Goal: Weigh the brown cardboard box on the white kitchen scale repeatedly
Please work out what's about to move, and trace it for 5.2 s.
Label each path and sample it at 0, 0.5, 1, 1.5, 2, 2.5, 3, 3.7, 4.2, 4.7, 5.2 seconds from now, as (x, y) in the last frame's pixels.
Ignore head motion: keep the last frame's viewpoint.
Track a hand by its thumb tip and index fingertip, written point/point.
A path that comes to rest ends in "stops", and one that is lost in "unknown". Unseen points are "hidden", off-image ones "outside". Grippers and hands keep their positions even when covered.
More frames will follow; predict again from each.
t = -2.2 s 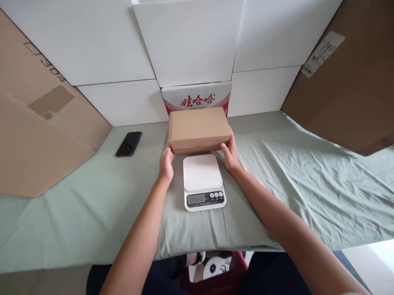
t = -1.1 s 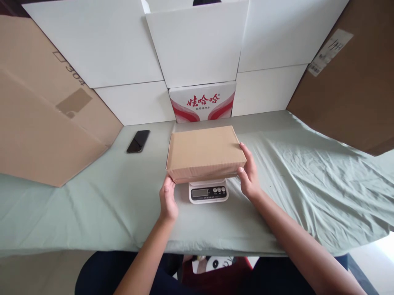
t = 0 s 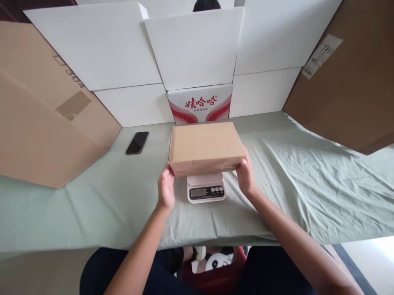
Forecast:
brown cardboard box: (206, 148) (197, 133) (199, 132) (200, 133) (202, 134) (205, 132) (204, 155) (205, 155) (205, 155) (202, 130) (199, 134)
left hand: (161, 170)/(176, 157) (164, 148)/(176, 139) (167, 140)/(180, 138) (167, 142)/(179, 140) (170, 143)/(180, 142) (168, 158)/(176, 148) (166, 189)/(175, 171) (171, 188)/(176, 168) (167, 192)/(172, 172) (166, 168)/(170, 153) (175, 146)/(179, 141)
right hand: (243, 158)/(235, 142) (228, 135)/(220, 127) (226, 138)/(223, 130) (225, 138)/(220, 128) (224, 136)/(221, 127) (226, 155)/(232, 134) (231, 176)/(236, 152) (231, 174)/(237, 152) (234, 173)/(240, 150) (233, 155)/(238, 131) (219, 139)/(222, 127)

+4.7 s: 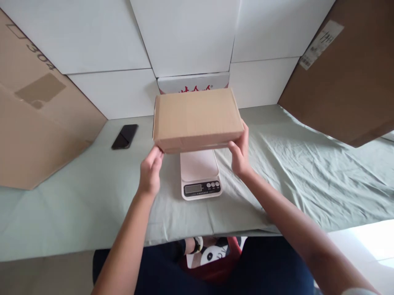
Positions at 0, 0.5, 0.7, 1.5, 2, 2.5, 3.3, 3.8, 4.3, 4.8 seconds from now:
brown cardboard box: (198, 120) (193, 127) (194, 126) (198, 120) (201, 144) (198, 147) (198, 143) (189, 124) (195, 127) (193, 123)
left hand: (157, 163)/(162, 147) (167, 139)/(172, 134) (162, 138)/(164, 133) (168, 149)/(169, 133) (164, 187)/(167, 166) (163, 187)/(164, 167) (157, 180)/(163, 162) (164, 138)/(170, 137) (166, 141)/(167, 134) unknown
right hand: (232, 148)/(238, 122) (215, 132)/(218, 119) (222, 131)/(229, 119) (221, 138)/(229, 116) (238, 167)/(240, 142) (236, 164)/(236, 142) (237, 160)/(236, 136) (218, 127)/(215, 118) (225, 126)/(222, 120) (219, 130)/(217, 117)

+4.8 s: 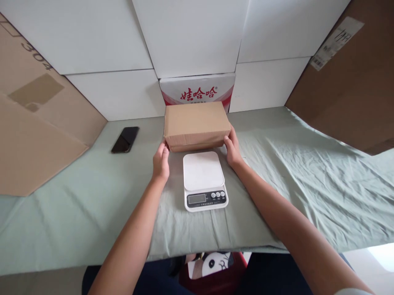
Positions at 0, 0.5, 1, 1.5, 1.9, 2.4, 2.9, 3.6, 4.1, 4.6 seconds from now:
brown cardboard box: (196, 127) (203, 140) (200, 156) (201, 157) (203, 157) (197, 128) (198, 130) (202, 125) (209, 148) (202, 157)
right hand: (224, 136)/(222, 121) (240, 171)/(241, 144) (241, 178)/(239, 153) (241, 177)/(240, 154) (243, 174)/(240, 150) (223, 136)/(225, 120) (228, 132)/(229, 123) (223, 148)/(233, 122) (236, 178)/(247, 147) (229, 182)/(240, 150)

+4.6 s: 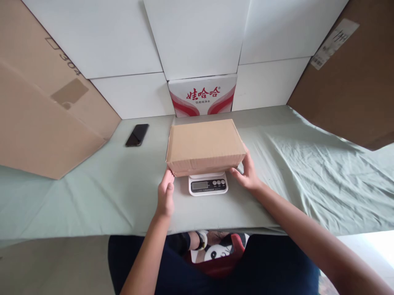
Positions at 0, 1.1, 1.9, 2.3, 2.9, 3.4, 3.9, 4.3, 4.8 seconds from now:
brown cardboard box: (205, 147) (203, 118) (204, 127) (203, 127) (205, 142) (205, 148) (205, 148) (205, 119) (203, 128)
left hand: (170, 183)/(173, 164) (169, 138)/(176, 131) (176, 139)/(178, 135) (180, 141)/(183, 136) (176, 174)/(177, 157) (178, 179)/(176, 162) (177, 180)/(174, 161) (177, 143)/(179, 131) (177, 138)/(180, 133)
right hand: (229, 170)/(239, 142) (229, 133)/(231, 116) (226, 132)/(229, 119) (223, 133)/(225, 118) (233, 162)/(239, 136) (235, 166)/(240, 140) (233, 169)/(242, 140) (233, 133)/(235, 114) (232, 128)/(227, 123)

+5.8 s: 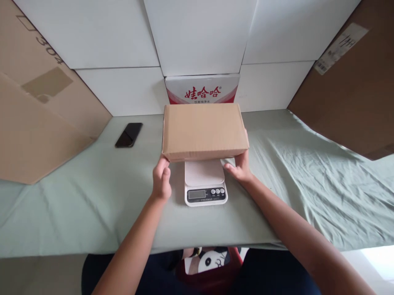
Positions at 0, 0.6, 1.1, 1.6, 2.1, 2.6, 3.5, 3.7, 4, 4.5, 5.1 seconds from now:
brown cardboard box: (204, 132) (205, 154) (206, 153) (202, 126) (201, 129) (200, 128) (204, 154) (204, 155) (203, 155) (205, 152) (202, 128)
left hand: (166, 166)/(175, 152) (167, 189)/(173, 170) (162, 191)/(169, 169) (169, 137)/(177, 132) (158, 136)/(165, 131) (168, 140)/(175, 135) (158, 196)/(165, 170) (160, 194)/(165, 170) (161, 193)/(165, 169) (159, 188)/(163, 163) (165, 139)/(177, 135)
right hand: (223, 168)/(240, 132) (233, 183)/(245, 151) (237, 183)/(248, 148) (223, 136)/(231, 114) (230, 133)/(236, 120) (222, 138)/(224, 121) (237, 179)/(244, 151) (236, 178)/(243, 150) (235, 179)/(242, 150) (243, 170)/(244, 144) (223, 135)/(228, 121)

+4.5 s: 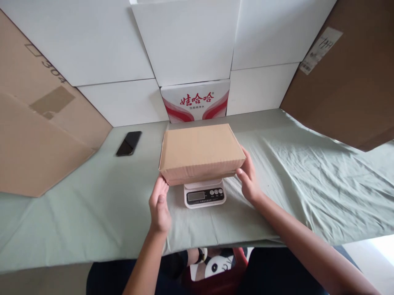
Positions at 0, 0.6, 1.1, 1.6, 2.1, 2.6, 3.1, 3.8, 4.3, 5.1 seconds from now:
brown cardboard box: (201, 154) (198, 132) (198, 133) (196, 133) (198, 142) (200, 158) (199, 157) (196, 130) (196, 133) (194, 128)
left hand: (159, 191)/(162, 168) (163, 145)/(175, 141) (148, 145)/(164, 139) (156, 145)/(172, 141) (150, 185)/(165, 164) (151, 203)/(163, 179) (152, 201)/(160, 176) (159, 142)/(172, 138) (142, 144)/(155, 138) (163, 148)/(170, 142)
right hand: (237, 168)/(237, 144) (218, 137)/(222, 124) (223, 135)/(224, 126) (218, 139)/(218, 126) (228, 171)/(234, 144) (231, 178)/(234, 154) (234, 178)/(238, 150) (223, 132)/(220, 120) (229, 133)/(230, 124) (216, 147)/(221, 125)

